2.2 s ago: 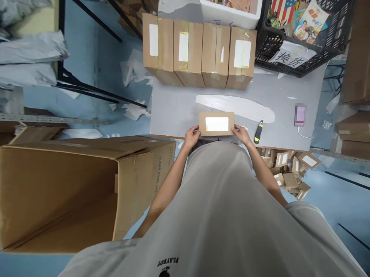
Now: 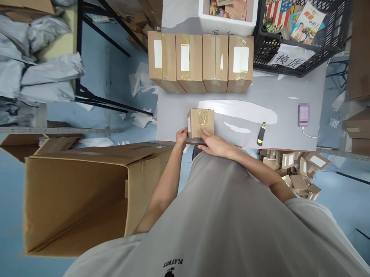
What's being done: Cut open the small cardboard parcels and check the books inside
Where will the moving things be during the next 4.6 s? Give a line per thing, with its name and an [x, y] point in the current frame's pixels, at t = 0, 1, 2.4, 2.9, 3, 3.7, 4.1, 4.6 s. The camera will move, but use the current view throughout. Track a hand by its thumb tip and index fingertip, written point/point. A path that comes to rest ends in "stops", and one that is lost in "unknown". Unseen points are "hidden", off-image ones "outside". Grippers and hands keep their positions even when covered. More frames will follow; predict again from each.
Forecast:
small taped cardboard parcel: [201, 123] [218, 127] [215, 132] stops
row of four taped cardboard boxes: [201, 61] [201, 61] [201, 61] [196, 61] [195, 62] [207, 71] [216, 73] [216, 73]
right hand: [199, 146]/[197, 134] [235, 113]/[233, 124] [235, 117]/[236, 117] [237, 74]/[242, 74] [236, 75]/[241, 75] [245, 89]/[249, 91] [259, 113]/[268, 112] [259, 130]/[264, 128]

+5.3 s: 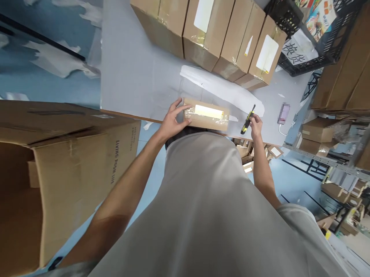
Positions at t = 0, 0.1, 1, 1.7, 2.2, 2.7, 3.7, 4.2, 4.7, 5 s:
small taped cardboard parcel: [206, 115] [205, 116] [200, 113] [201, 114] [207, 116] [217, 118] [212, 119] [207, 112] [203, 108] [203, 107]
black and yellow utility knife: [248, 121] [248, 119] [187, 107] [192, 107] [231, 117] [258, 125] [245, 128] [237, 107] [224, 103] [196, 116]
left hand: [193, 121]/[190, 107] [192, 122]/[190, 107] [192, 123]/[194, 109] [192, 124]/[194, 110] [197, 122]/[193, 109] [203, 124]/[200, 111] [190, 121]/[183, 107] unknown
right hand: [249, 115]/[249, 116] [249, 112]/[248, 114] [196, 117]/[195, 113] [206, 117]/[204, 116] [231, 122]/[228, 122] [247, 126]/[241, 125] [229, 122]/[228, 124] [221, 106]/[223, 109] [221, 105]/[226, 107] [202, 121]/[204, 117]

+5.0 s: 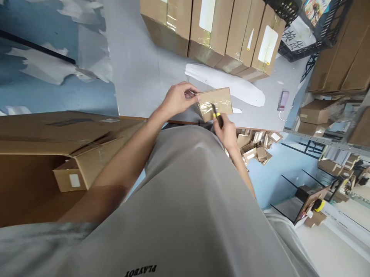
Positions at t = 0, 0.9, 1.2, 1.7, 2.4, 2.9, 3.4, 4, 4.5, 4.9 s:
small taped cardboard parcel: [214, 104] [214, 104] [214, 105] [215, 106] [206, 109] [206, 109] [205, 107] [204, 108] [204, 108] [198, 106]
black and yellow utility knife: [217, 115] [202, 115] [203, 118] [212, 121] [224, 124] [228, 128] [221, 120] [219, 116] [219, 118] [231, 124]
left hand: [201, 99]/[199, 94] [202, 99]/[199, 95] [202, 98]/[199, 96] [203, 98]/[199, 96] [201, 99]/[200, 90] [217, 119]/[221, 113] [216, 119]/[223, 113] [216, 119]/[222, 112] [214, 118]/[217, 114] [202, 116]/[204, 109]
right hand: [216, 117]/[215, 112] [203, 117]/[203, 115] [207, 121]/[203, 120] unknown

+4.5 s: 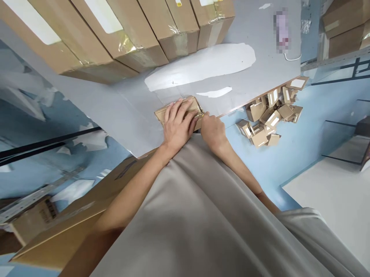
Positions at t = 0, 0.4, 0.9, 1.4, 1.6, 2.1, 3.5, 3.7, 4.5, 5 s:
small taped cardboard parcel: [180, 115] [174, 116] [166, 116] [196, 100] [195, 100] [193, 99] [198, 99] [198, 98] [192, 101] [181, 105]
black and yellow utility knife: [203, 115] [219, 113] [204, 107] [223, 90] [197, 102] [187, 106] [225, 94] [228, 91] [229, 91] [212, 92]
left hand: [197, 119]/[199, 111] [185, 124]/[183, 115] [151, 132]/[146, 118] [180, 112]/[174, 102] [180, 112]/[172, 99] [178, 111]/[174, 99] [180, 107]/[175, 96] [180, 105]/[175, 95] [169, 102]/[164, 103] [156, 106]/[149, 107]
right hand: [207, 122]/[205, 119] [212, 115]/[213, 117] [193, 105]/[198, 110] [214, 91]/[218, 94] [195, 104]/[197, 100] [186, 110]/[189, 104] [221, 94]/[221, 94] [225, 92]/[223, 92] [230, 92]/[228, 92] [200, 93]/[208, 98]

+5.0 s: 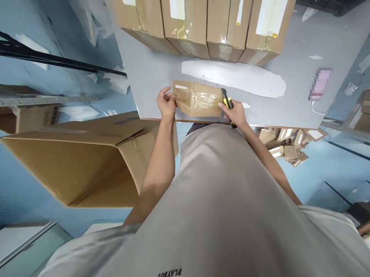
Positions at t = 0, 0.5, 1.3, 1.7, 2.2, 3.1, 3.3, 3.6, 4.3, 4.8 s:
black and yellow utility knife: [228, 105] [222, 91] [190, 110] [187, 106] [187, 107] [190, 119] [221, 115] [224, 108] [219, 102] [221, 104]
left hand: [178, 90]/[173, 87] [191, 98]/[189, 92] [181, 87]/[182, 86] [184, 86]/[183, 86] [185, 89]/[185, 88] [183, 89]/[186, 85] [200, 101]/[205, 94] [217, 113]/[220, 105] stops
right hand: [216, 100]/[222, 107] [211, 91]/[221, 95] [184, 113]/[192, 107] [179, 110]/[190, 103] [181, 108]/[190, 108] [188, 122]/[193, 122] [216, 118]/[220, 115] [221, 110]/[223, 105] [216, 109]/[222, 99] [218, 110]/[224, 103]

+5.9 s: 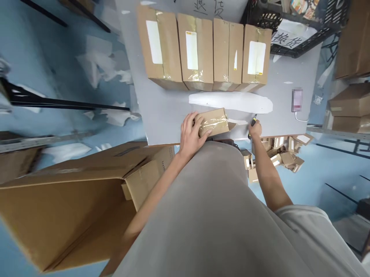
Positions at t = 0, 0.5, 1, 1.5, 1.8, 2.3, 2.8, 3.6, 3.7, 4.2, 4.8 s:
small taped cardboard parcel: [213, 123] [209, 121] [199, 124] [197, 124] [210, 121] [209, 122] [206, 121] [207, 122] [206, 122] [206, 121] [200, 137]
black and yellow utility knife: [253, 125] [253, 118] [253, 123] stops
small book with yellow spine: hidden hidden hidden hidden hidden hidden [206, 118] [204, 118] [204, 119] [208, 120] [192, 97]
left hand: [210, 130]/[204, 118] [204, 130]/[194, 121] [187, 129]/[179, 121] [173, 127]/[170, 115] [191, 122]/[190, 116] [179, 117]/[181, 115] [204, 136]/[207, 136] [200, 133]/[202, 134] [199, 133]/[202, 134] [195, 125]/[197, 120] [179, 115]/[181, 121]
right hand: [250, 125]/[255, 122] [251, 119]/[254, 113] [220, 113]/[218, 118] [218, 118]/[214, 121] [228, 116]/[226, 116] [229, 119]/[230, 121] [214, 113]/[216, 108] [210, 121]/[207, 120] [210, 122]/[207, 121] [215, 121]/[219, 125] [209, 120]/[214, 106]

